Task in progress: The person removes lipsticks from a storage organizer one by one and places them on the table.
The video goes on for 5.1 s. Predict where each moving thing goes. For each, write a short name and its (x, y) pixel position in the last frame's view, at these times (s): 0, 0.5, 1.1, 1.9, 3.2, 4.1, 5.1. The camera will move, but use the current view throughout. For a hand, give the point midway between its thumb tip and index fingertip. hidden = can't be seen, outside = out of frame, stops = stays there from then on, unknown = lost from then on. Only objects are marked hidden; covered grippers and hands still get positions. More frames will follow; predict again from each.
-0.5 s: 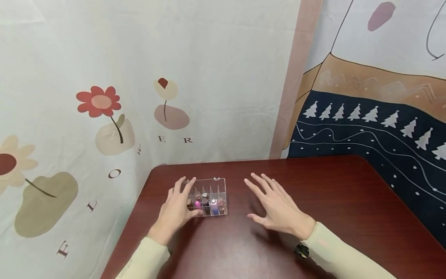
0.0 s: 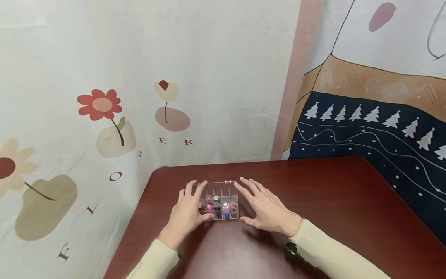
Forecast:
clear acrylic lipstick organizer: (215, 201) (234, 202) (253, 202) (265, 204) (262, 204) stops
lipstick with clear pinkish cap: (210, 201) (228, 202) (246, 202) (256, 202) stops
left hand: (204, 200) (222, 201) (239, 199) (249, 201) (244, 200) (237, 213) (237, 211)
right hand: (231, 202) (238, 200) (258, 199) (268, 200) stops

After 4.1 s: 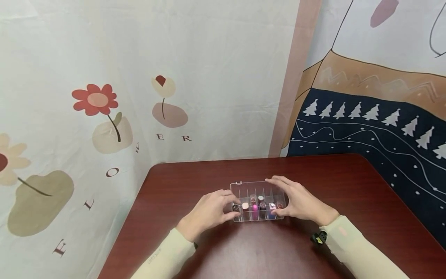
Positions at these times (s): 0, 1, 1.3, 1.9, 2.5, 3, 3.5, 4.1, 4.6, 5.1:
dark lipstick with silver top: (236, 212) (236, 210) (236, 206) (234, 198) (222, 191) (219, 195) stops
left hand: (234, 211) (234, 209) (232, 204) (227, 194) (215, 187) (214, 192) (214, 194) (214, 194) (216, 192) (224, 193)

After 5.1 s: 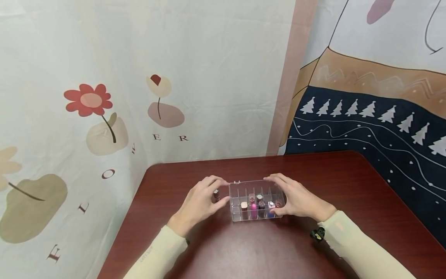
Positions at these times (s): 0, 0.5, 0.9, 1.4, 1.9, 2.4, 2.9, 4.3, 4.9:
brown lipstick with rose-gold top: (245, 210) (245, 210) (245, 210) (245, 210) (245, 209) (245, 209) (244, 207) (237, 197) (227, 195)
left hand: (222, 193) (232, 199) (239, 205) (242, 208) (242, 207) (242, 208) (241, 207) (232, 194) (224, 191)

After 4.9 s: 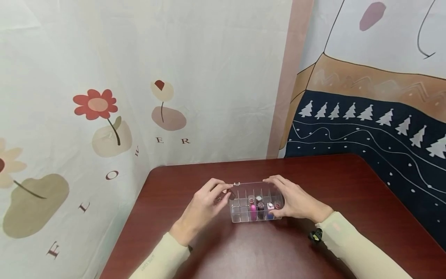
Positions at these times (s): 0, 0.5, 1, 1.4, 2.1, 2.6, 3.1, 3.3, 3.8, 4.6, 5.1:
brown lipstick with rose-gold top: (226, 195) (216, 197) (211, 197) (208, 199) stops
left hand: (223, 191) (213, 192) (207, 192) (204, 194) (201, 195) (200, 194) (201, 193) (201, 193) (205, 192) (233, 195) (243, 195)

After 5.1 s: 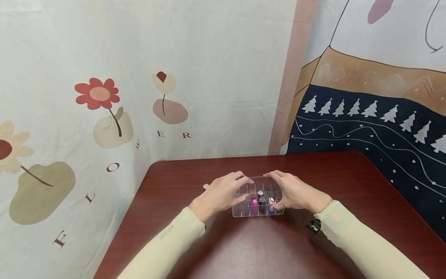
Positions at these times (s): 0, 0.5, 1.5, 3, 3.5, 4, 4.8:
lipstick with clear pinkish cap: (254, 195) (254, 195) (254, 195) (251, 196) (246, 192) (237, 188) (221, 187)
left hand: (245, 190) (248, 191) (250, 196) (244, 190) (239, 186) (229, 183) (212, 179)

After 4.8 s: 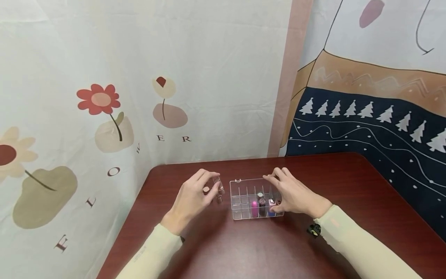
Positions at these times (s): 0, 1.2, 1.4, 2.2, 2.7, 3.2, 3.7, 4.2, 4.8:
lipstick with clear pinkish cap: (220, 188) (194, 186) (193, 188) (197, 196) stops
left hand: (211, 180) (185, 180) (185, 182) (189, 191) (189, 192) (189, 190) (195, 186) (211, 187) (232, 188)

